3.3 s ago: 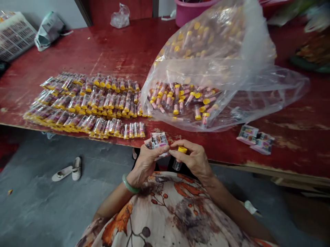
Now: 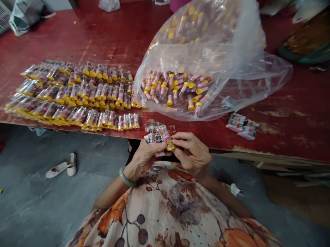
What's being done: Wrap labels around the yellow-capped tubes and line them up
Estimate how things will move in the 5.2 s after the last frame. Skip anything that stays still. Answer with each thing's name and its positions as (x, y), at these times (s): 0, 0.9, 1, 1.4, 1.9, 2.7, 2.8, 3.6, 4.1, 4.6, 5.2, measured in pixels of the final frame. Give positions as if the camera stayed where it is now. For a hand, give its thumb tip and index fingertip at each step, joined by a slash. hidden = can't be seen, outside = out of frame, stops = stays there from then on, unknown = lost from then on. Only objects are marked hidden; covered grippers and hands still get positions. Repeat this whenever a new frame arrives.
stack of printed label sleeves: (154, 139) (154, 141) (154, 140) (153, 141) (151, 139) (68, 88) (91, 104) (151, 124) (153, 124) (151, 127) (151, 129)
yellow-capped tube: hidden hidden hidden hidden hidden hidden hidden (186, 109) (186, 137) (178, 144) (172, 144)
left hand: (168, 143)/(165, 138) (168, 144)/(165, 139) (167, 144)/(165, 139) (167, 145)/(165, 141) (163, 142)/(162, 139) (88, 85)/(85, 92) (98, 93)/(99, 100) (158, 122)/(154, 121) (165, 123)/(160, 124) (162, 123)/(159, 125) (163, 127)/(159, 128)
right hand: (175, 147)/(171, 143) (174, 146)/(168, 148) (173, 147)/(169, 148) (173, 146)/(170, 143) (169, 146)/(165, 138) (182, 129)/(180, 130) (187, 110)/(184, 109) (183, 107)/(182, 107) (185, 132)/(176, 126) (171, 145)/(175, 140) (168, 145)/(170, 142)

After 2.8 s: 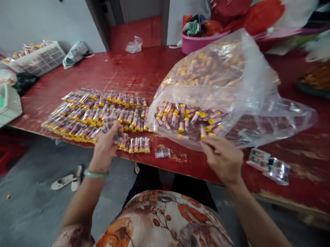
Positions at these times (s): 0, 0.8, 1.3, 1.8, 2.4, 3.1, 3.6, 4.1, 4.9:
stack of printed label sleeves: (111, 129) (163, 153) (165, 153) (163, 156) (163, 159) (162, 159) (165, 166) stops
yellow-capped tube: hidden (199, 140) (200, 173) (192, 181) (185, 179) (178, 175) (180, 172) (180, 171) (178, 169)
left hand: (119, 121)/(118, 126) (170, 151)/(165, 149) (177, 154)/(172, 153) (174, 155)/(171, 155) (176, 159)/(170, 158) (174, 162)/(171, 160) (181, 176)/(177, 168) stops
right hand: (201, 143)/(197, 142) (197, 138)/(195, 137) (199, 168)/(189, 158) (183, 179)/(187, 176) (180, 178)/(183, 176) (189, 188)/(184, 176) (192, 183)/(189, 186) (192, 182)/(190, 187) (188, 181)/(186, 184)

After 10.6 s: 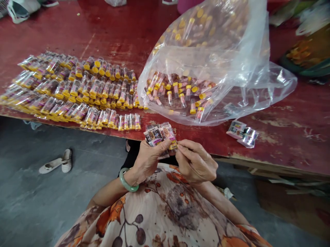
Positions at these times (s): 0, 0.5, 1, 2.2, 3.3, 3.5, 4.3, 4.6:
stack of printed label sleeves: (154, 136) (143, 134) (134, 130) (118, 93) (148, 123) (152, 123) (156, 131) (153, 130)
yellow-capped tube: (170, 137) (158, 133) (149, 130) hidden hidden hidden hidden hidden
yellow-capped tube: hidden hidden hidden hidden (183, 104) (196, 107) (181, 132) (185, 138)
left hand: (171, 140)/(169, 138) (156, 134)/(155, 131) (148, 131)/(148, 128) (123, 98)/(118, 100) (157, 123)/(154, 123) (162, 125)/(156, 122) (166, 133)/(162, 127) (164, 131)/(160, 127)
right hand: (179, 146)/(176, 148) (178, 149)/(179, 146) (159, 145)/(162, 130) (165, 148)/(166, 135) (184, 107)/(185, 101) (185, 111)/(184, 106) (175, 129)/(172, 129) (187, 142)/(185, 135)

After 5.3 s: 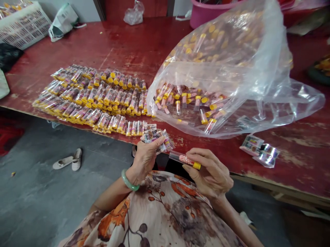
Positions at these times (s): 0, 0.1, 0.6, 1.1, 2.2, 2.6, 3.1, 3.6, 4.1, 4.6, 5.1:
stack of printed label sleeves: (156, 139) (158, 140) (157, 142) (158, 146) (157, 148) (158, 149) (159, 149) (156, 148) (159, 151) (161, 151) (162, 153)
yellow-capped tube: (185, 160) (186, 159) (191, 159) (186, 162) (185, 162) (192, 163) (190, 167) (177, 161) (174, 156) (175, 156) (176, 157)
left hand: (166, 137)/(161, 136) (167, 137)/(163, 138) (168, 141)/(164, 139) (169, 142)/(165, 141) (168, 145)/(164, 144) (168, 144)/(163, 142) (168, 144)/(164, 143) (171, 151)/(166, 147) (174, 160)/(171, 152) (176, 163)/(172, 153) (178, 165)/(174, 155)
right hand: (186, 163)/(187, 156) (187, 163)/(188, 156) (191, 162)/(194, 157) (185, 165)/(191, 161) (185, 164)/(188, 161) (191, 166)/(195, 162) (189, 167)/(194, 165) (174, 165)/(181, 162) (182, 165)/(179, 165) (184, 166)/(181, 172) (184, 166)/(181, 171)

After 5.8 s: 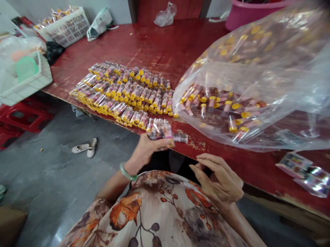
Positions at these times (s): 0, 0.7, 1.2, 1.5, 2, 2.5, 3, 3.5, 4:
stack of printed label sleeves: (157, 130) (131, 117) (160, 133) (172, 138) (169, 138) (175, 137) (174, 139) (176, 140) (180, 134)
yellow-capped tube: hidden (189, 105) (192, 125) (195, 145) (196, 147) (203, 154) (198, 157) (199, 152) (205, 153)
left hand: (172, 139)/(168, 135) (138, 113)/(136, 117) (167, 130)/(170, 133) (182, 139)/(179, 136) (180, 138)/(176, 136) (183, 135)/(178, 132) (184, 133)/(179, 133) (187, 135)/(182, 136) (191, 136)/(182, 133)
right hand: (193, 164)/(196, 161) (191, 109)/(191, 110) unknown

